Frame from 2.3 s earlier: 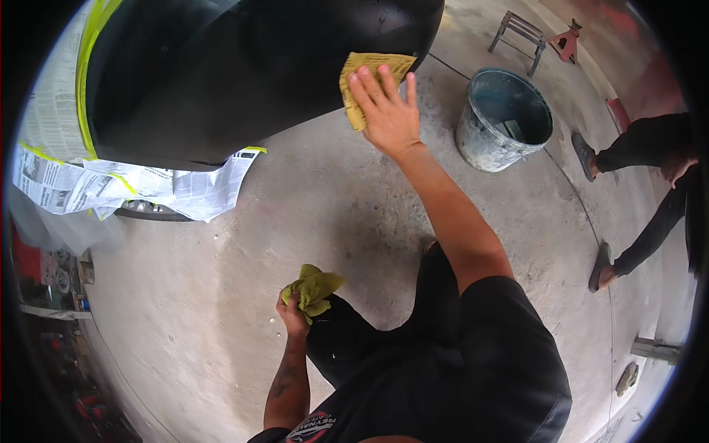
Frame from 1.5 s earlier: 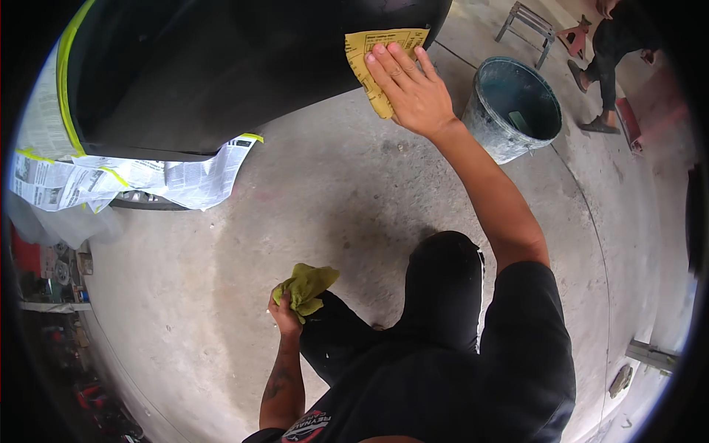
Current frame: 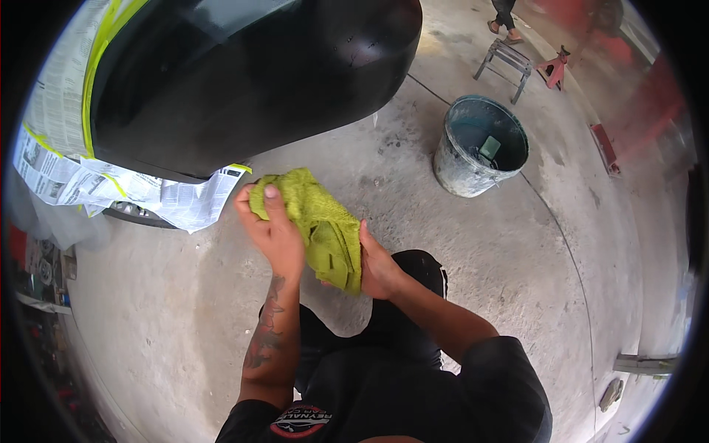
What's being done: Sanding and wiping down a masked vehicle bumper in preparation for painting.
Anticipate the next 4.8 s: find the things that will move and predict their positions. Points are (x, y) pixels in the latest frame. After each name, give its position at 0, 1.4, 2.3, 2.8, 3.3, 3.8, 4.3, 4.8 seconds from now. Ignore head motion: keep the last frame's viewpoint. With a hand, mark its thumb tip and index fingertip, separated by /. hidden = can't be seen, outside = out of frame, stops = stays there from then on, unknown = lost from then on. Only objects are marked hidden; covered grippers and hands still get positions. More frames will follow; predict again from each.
yellow-green cloth: (315, 225) (301, 236) (293, 214) (412, 149) outside (330, 0) (139, 130) (178, 138)
left hand: (280, 189)/(272, 183) (289, 228)/(293, 229) (333, 207)/(339, 199) (335, 269)/(337, 250) unknown
right hand: (368, 214)/(324, 225) (315, 230)/(299, 207) (320, 203)/(309, 203) (445, 100)/(417, 93) outside (248, 14)/outside (92, 147)/(84, 110) (142, 113)/(147, 74)

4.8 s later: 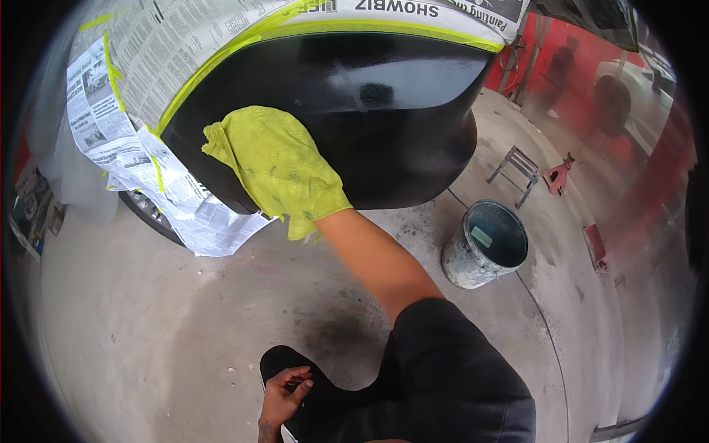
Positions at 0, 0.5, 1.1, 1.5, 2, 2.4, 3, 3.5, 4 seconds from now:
yellow-backed sandpaper sheet: hidden hidden hidden hidden (477, 243) (505, 231) (539, 301) (509, 246) (312, 115)
yellow-green cloth: (277, 166) (415, 169) (319, 334) (311, 404) (346, 389) (354, 313) (330, 333) (289, 306) (265, 339)
left hand: (313, 380)/(308, 367) (341, 333)/(340, 305) (308, 326)/(303, 316) (298, 414)/(276, 406) (330, 386)/(310, 384) (345, 307)/(329, 305) (327, 319)/(319, 303) (278, 294)/(281, 282) (252, 328)/(264, 330)
right hand: (257, 126)/(264, 92) (454, 150)/(434, 129) (463, 234)/(462, 231) (454, 260)/(452, 249) (482, 237)/(479, 233) (518, 228)/(518, 219) (539, 306)/(541, 308) (527, 238)/(519, 234) (269, 149)/(277, 101)

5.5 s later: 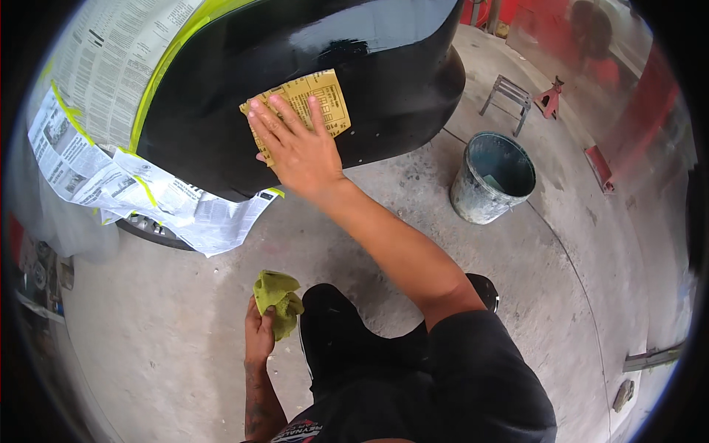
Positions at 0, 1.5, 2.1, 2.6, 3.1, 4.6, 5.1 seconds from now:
yellow-backed sandpaper sheet: (301, 109) (475, 184) (489, 187) (519, 184) (497, 174) (487, 171) (490, 169)
yellow-green cloth: (278, 301) (413, 43) (217, 167) (430, 80) (342, 191) (377, 170) (422, 115)
left hand: (270, 305)/(272, 292) (462, 35)/(460, 1) (229, 150)/(224, 148) (446, 76)/(449, 37) (356, 174)/(352, 163) (365, 157)/(378, 145) (417, 117)/(435, 99)
right hand: (264, 150)/(261, 106) (503, 178)/(489, 170) (516, 180)/(499, 172) (528, 179)/(524, 176) (497, 168)/(497, 168) stops

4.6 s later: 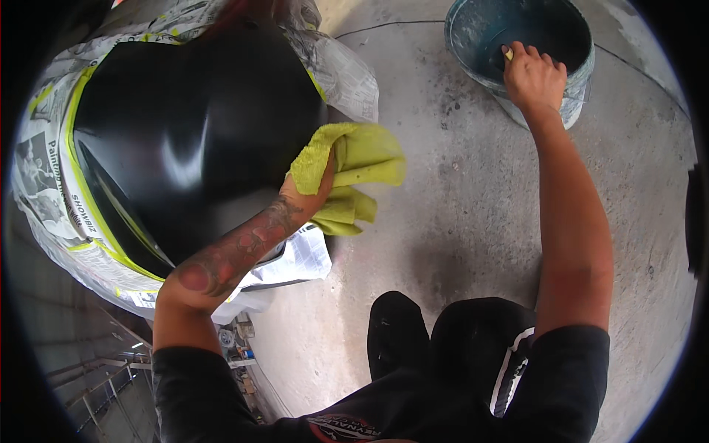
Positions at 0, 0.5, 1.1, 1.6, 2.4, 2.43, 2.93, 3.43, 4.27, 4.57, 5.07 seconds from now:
yellow-backed sandpaper sheet: (506, 53) (502, 47) (502, 57) (523, 65) (532, 64) (528, 62) (544, 57) (546, 51) (529, 73) (524, 94) hidden
yellow-green cloth: (348, 172) (309, 94) (361, 154) (319, 100) (275, 55) (272, 46) (265, 218) (233, 273) (388, 297) (380, 390) outside
paint-stained teal bucket: (521, 55) (521, 55) (521, 55) (521, 55) (521, 55) (521, 55) (521, 55) (521, 55) (521, 55) (547, 86) (512, 29)
left hand: (321, 173)/(327, 147) (306, 103)/(302, 62) (343, 156)/(346, 140) (313, 132)/(288, 76) (259, 73)/(222, 48) (258, 65)/(224, 43) (255, 197)/(228, 192) (222, 260)/(220, 260) (382, 322)/(389, 293) (364, 403)/(377, 377) outside
right hand: (508, 47)/(518, 48) (509, 44)/(518, 47) (509, 51)/(517, 55) (520, 53)/(528, 56) (522, 53)/(529, 53) (519, 52)/(526, 51) (526, 49)/(536, 44) (526, 46)/(538, 42) (529, 31)/(555, 35) (614, 124)/(589, 136) (541, 19)/(558, 27)

